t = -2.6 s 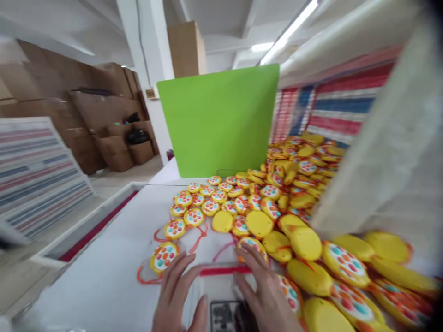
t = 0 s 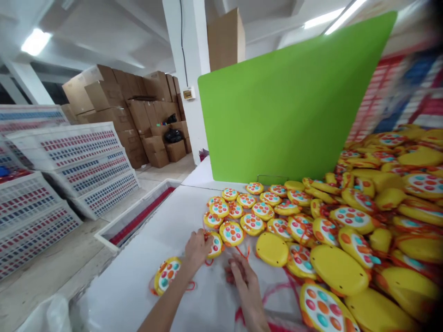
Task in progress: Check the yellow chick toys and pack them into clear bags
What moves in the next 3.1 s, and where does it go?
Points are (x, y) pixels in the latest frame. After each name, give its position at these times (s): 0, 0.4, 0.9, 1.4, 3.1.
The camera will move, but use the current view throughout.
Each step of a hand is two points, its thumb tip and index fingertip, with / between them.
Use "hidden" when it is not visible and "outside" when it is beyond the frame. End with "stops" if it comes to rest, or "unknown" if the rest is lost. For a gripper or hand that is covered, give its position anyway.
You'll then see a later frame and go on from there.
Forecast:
yellow chick toy: (213, 244) (222, 273) (224, 287) (222, 282) (174, 237)
left hand: (210, 236)/(206, 235) (222, 264)/(217, 253) (212, 265)/(210, 256) (217, 284)/(211, 257) (221, 200)/(217, 200)
right hand: (233, 262)/(231, 256) (230, 264)/(224, 255) (225, 272)/(223, 254) (230, 267)/(224, 255) unknown

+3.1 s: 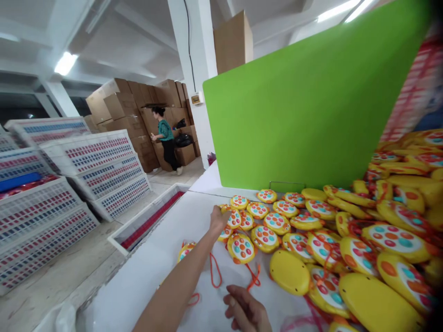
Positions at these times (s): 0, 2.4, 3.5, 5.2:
yellow chick toy: (226, 213) (191, 264) stops
yellow chick toy: (241, 247) hidden (240, 284) (199, 236)
left hand: (227, 209)/(224, 209) (245, 252)/(228, 232) (237, 287)/(232, 271) (227, 225)/(222, 221)

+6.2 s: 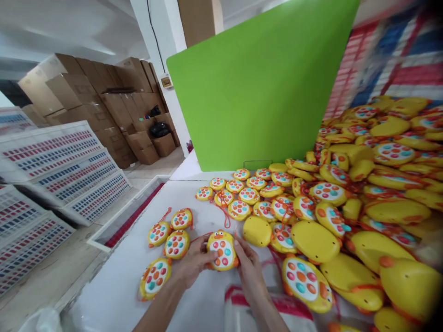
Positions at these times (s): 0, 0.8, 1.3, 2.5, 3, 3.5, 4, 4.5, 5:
yellow chick toy: (221, 250) (216, 252) (206, 237) (206, 223) stops
yellow chick toy: (204, 194) (204, 194) (204, 194) (206, 194) (211, 234) (213, 254) (191, 205) (197, 198) (197, 198)
yellow chick toy: (218, 184) (218, 184) (218, 184) (218, 184) (218, 184) (218, 184) (218, 184) (215, 188) (212, 193)
left hand: (221, 252)/(219, 238) (218, 265)/(208, 234) (210, 247)/(199, 222) (202, 189)/(200, 190) (209, 232)/(205, 224) (215, 249)/(212, 239) (194, 196)/(191, 197) unknown
right hand: (234, 241)/(229, 236) (225, 244)/(220, 242) (226, 245)/(223, 243) unknown

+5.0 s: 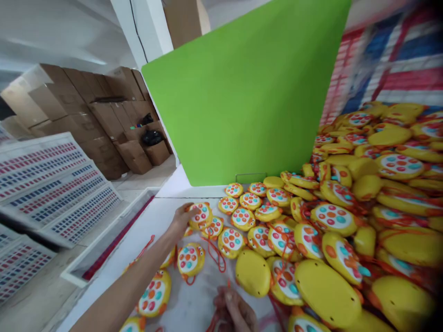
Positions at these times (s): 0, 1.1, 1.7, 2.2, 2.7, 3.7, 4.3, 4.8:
yellow chick toy: (200, 216) (201, 314) (174, 249) (184, 239) stops
yellow chick toy: (231, 242) (231, 242) (231, 242) (231, 242) (231, 242) (189, 311) (188, 321) outside
left hand: (199, 209)/(196, 206) outside/(207, 299) (189, 248)/(177, 236) outside/(236, 279) (247, 277)/(242, 257) (193, 307)/(190, 273) outside/(168, 321) outside/(168, 318)
right hand: (228, 286)/(218, 286) (221, 305)/(212, 295) (230, 294)/(215, 289) (229, 289)/(217, 287) unknown

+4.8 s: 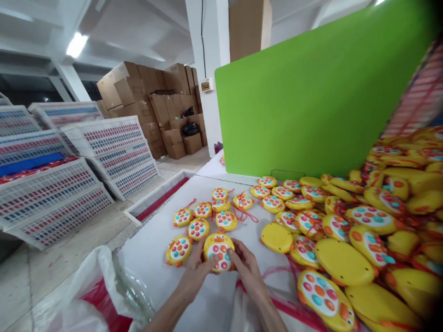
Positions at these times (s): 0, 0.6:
yellow chick toy: (219, 252) (205, 219)
left hand: (218, 253)/(212, 238) (208, 218)/(200, 205)

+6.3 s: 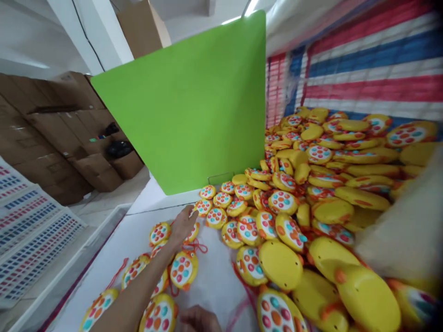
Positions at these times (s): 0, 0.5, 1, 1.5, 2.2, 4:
yellow chick toy: (202, 207) (205, 208) (190, 252) (175, 311) (175, 316) hidden
left hand: (197, 210)/(195, 208) (202, 197)/(200, 200) (191, 240)/(189, 233) (155, 289)/(161, 273) (165, 320)/(167, 289) (207, 211)/(206, 212)

